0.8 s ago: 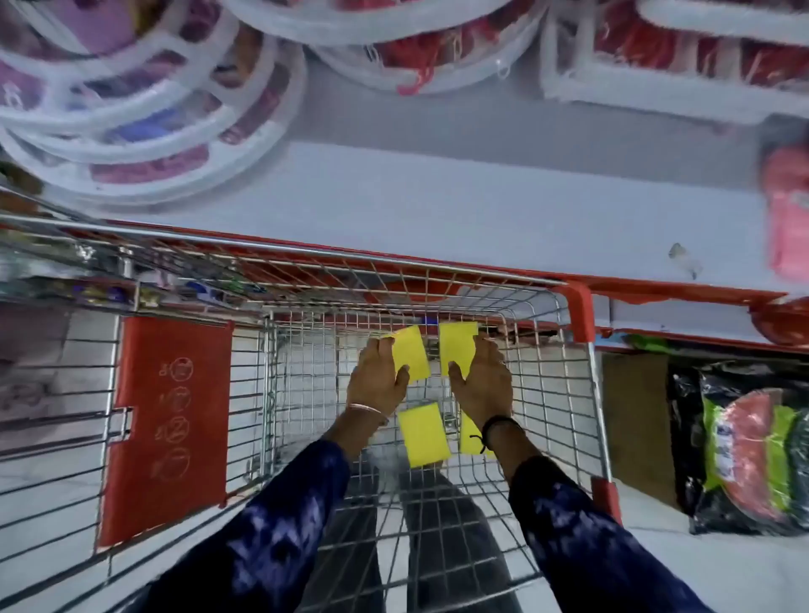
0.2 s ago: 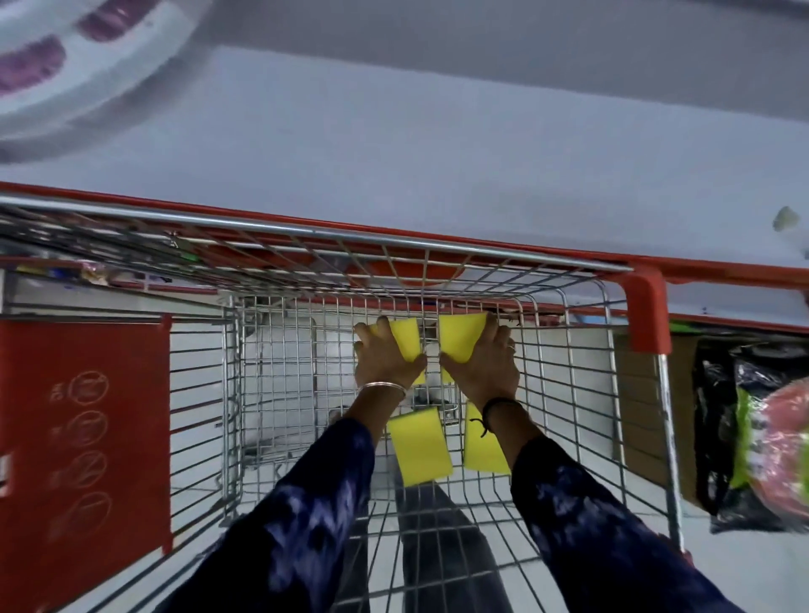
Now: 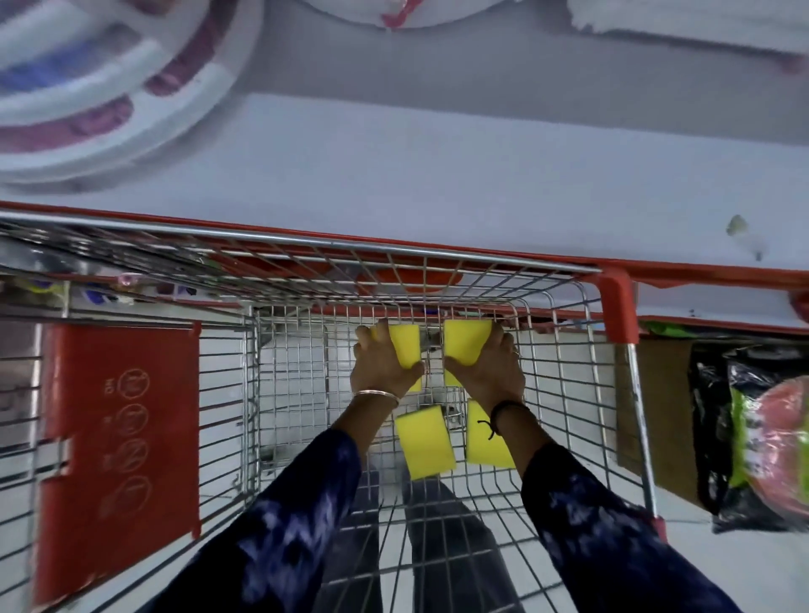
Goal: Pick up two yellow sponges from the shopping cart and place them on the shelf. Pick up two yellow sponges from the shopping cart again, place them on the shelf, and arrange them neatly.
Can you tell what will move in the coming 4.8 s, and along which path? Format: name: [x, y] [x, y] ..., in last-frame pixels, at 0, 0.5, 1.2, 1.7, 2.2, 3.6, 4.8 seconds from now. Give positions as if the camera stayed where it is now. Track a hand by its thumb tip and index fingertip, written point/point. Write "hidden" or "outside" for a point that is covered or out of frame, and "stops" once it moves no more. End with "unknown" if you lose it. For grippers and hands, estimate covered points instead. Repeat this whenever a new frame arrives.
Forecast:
yellow sponge: [466, 350] [501, 347] hidden hidden hidden hidden hidden
yellow sponge: [425, 442] [425, 442] hidden hidden hidden [430, 440] [446, 336]
yellow sponge: [488, 436] [488, 436] hidden hidden hidden [486, 432] [572, 335]
left hand: [424, 367]/[382, 325] [429, 380]/[354, 305] unknown
right hand: [444, 358]/[500, 322] [464, 355]/[551, 303] unknown

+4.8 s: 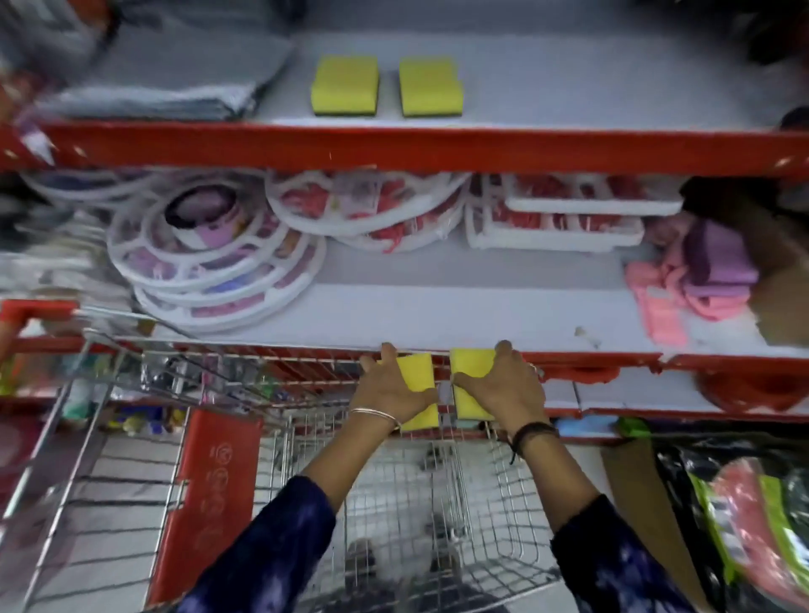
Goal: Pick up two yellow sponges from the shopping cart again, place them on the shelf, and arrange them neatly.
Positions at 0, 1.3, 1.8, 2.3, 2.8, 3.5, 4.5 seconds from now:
yellow sponge: [345, 86] [345, 86] [345, 86] [345, 86] [345, 86] [359, 102] [386, 109]
yellow sponge: [430, 86] [430, 86] [430, 86] [430, 86] [430, 86] [432, 102] [443, 111]
yellow sponge: [416, 391] [504, 100] [508, 103] [513, 114] [511, 108] stops
yellow sponge: [475, 383] [574, 97] [575, 101] [575, 114] stops
left hand: [440, 392]/[391, 348] [545, 68]/[487, 35] [520, 94]/[501, 81] [526, 111]/[521, 89] [505, 85]/[507, 77] [346, 95]/[351, 76] [378, 111]/[380, 96]
right hand: [453, 373]/[500, 345] [543, 66]/[586, 74] [576, 82]/[580, 72] [572, 102]/[580, 89] [569, 81]/[588, 61] [423, 93]/[429, 73] [443, 110]/[444, 91]

